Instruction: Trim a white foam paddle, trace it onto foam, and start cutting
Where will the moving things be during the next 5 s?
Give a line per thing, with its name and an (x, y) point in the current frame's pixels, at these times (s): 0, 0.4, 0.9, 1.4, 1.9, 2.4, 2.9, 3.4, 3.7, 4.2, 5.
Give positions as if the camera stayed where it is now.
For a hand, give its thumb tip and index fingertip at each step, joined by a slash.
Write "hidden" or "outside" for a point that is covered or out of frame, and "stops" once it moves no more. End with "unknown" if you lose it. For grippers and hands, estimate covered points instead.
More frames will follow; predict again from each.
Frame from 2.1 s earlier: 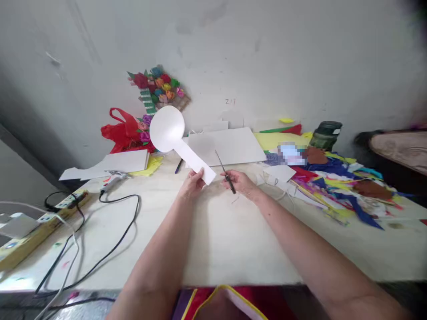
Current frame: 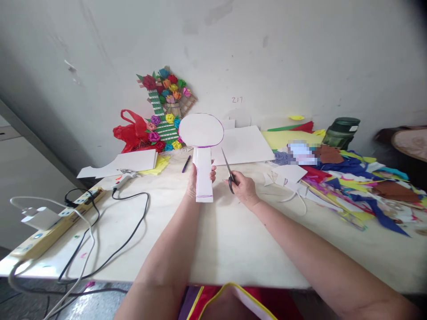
white foam paddle: (202, 145) (203, 146) (190, 149) (187, 155) (177, 161) (180, 161) (183, 159) (184, 160) (184, 160) (186, 159) (186, 164)
black-handled scissors: (230, 172) (231, 171) (229, 174) (233, 173) (238, 176) (234, 187) (233, 186) (231, 185) (229, 185) (229, 186) (226, 186)
left hand: (194, 162)/(214, 161) (197, 163)/(213, 162) (195, 163)/(206, 160) (200, 166)/(205, 167) (196, 165)/(199, 168) (199, 165)/(201, 169) (202, 166)/(203, 170) (203, 167)/(205, 170) (204, 167)/(205, 170) (201, 164)/(206, 168) (190, 164)/(195, 162)
right hand: (228, 181)/(228, 175) (228, 179)/(230, 173) (223, 183)/(226, 177) (226, 181)/(231, 172) (236, 181)/(236, 178) (233, 194)/(235, 193) (231, 193)/(231, 184) (229, 192)/(228, 181) (228, 193)/(227, 177) (230, 194)/(229, 170) (227, 196)/(231, 187)

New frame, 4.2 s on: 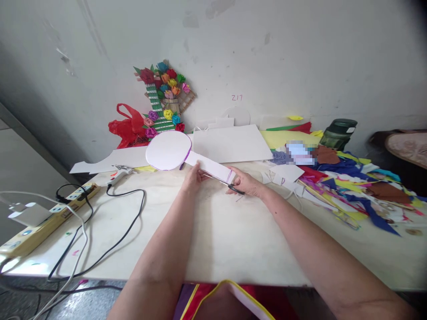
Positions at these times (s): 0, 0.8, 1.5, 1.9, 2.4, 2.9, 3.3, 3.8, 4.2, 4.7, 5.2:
white foam paddle: (184, 156) (184, 161) (186, 162) (189, 161) (186, 157) (182, 156) (185, 157) (194, 154) (196, 155) stops
black-handled scissors: (227, 184) (223, 184) (218, 186) (218, 186) (219, 183) (221, 179) (225, 174) (221, 179) (220, 178) stops
left hand: (199, 162)/(204, 165) (188, 161)/(194, 159) (187, 162)/(190, 157) (191, 160)/(195, 156) (188, 158)/(195, 152) (190, 157)/(194, 155) (192, 157)/(190, 156) (194, 160)/(196, 159) (196, 160)/(198, 158) stops
right hand: (228, 192)/(227, 168) (224, 194)/(229, 185) (217, 198)/(218, 182) (218, 194)/(215, 178) (217, 187)/(216, 188) (227, 178)/(219, 187) (234, 175)/(220, 180) (220, 187)/(223, 184) (219, 187)/(218, 181) stops

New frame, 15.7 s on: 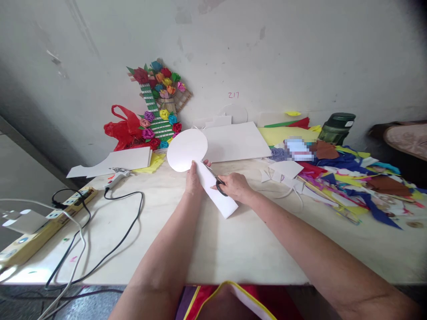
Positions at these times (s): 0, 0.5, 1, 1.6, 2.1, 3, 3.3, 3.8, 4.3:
white foam paddle: (196, 160) (197, 161) (196, 160) (193, 161) (203, 161) (218, 163) (219, 164) (212, 163) (213, 162)
black-handled scissors: (216, 178) (216, 177) (216, 178) (226, 172) (230, 179) (234, 184) stops
left hand: (195, 161)/(200, 160) (194, 161)/(201, 160) (194, 160)/(200, 159) (192, 160)/(197, 159) (200, 161)/(208, 165) (217, 163)/(219, 169) (218, 164)/(219, 171) (210, 162)/(213, 167) (207, 161)/(211, 166)
right hand: (212, 185)/(220, 185) (213, 185)/(217, 179) (214, 185)/(220, 184) (224, 177)/(223, 177) (233, 186)/(235, 180) (226, 167)/(222, 173) (229, 169)/(227, 174) (244, 165)/(241, 164) (239, 166)/(238, 168)

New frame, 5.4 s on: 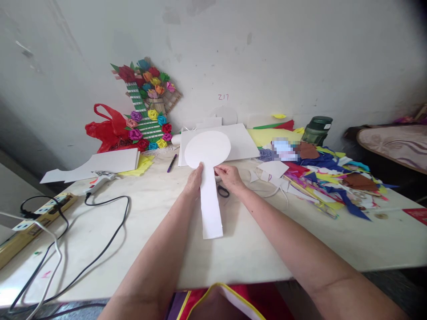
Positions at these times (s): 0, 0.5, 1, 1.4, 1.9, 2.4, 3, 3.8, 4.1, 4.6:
white foam paddle: (208, 164) (210, 164) (203, 161) (197, 164) (200, 166) (213, 163) (187, 155) stops
left hand: (203, 163)/(207, 170) (205, 164)/(209, 169) (198, 163)/(205, 173) (201, 169)/(201, 175) (210, 174)/(206, 178) (203, 165)/(222, 172) (180, 160)/(198, 157) stops
right hand: (216, 169)/(212, 172) (218, 169)/(216, 171) (234, 160)/(233, 162) (231, 167)/(231, 160) (219, 164)/(218, 171) (230, 161)/(232, 165) (209, 173)/(208, 182) (204, 185)/(211, 190) stops

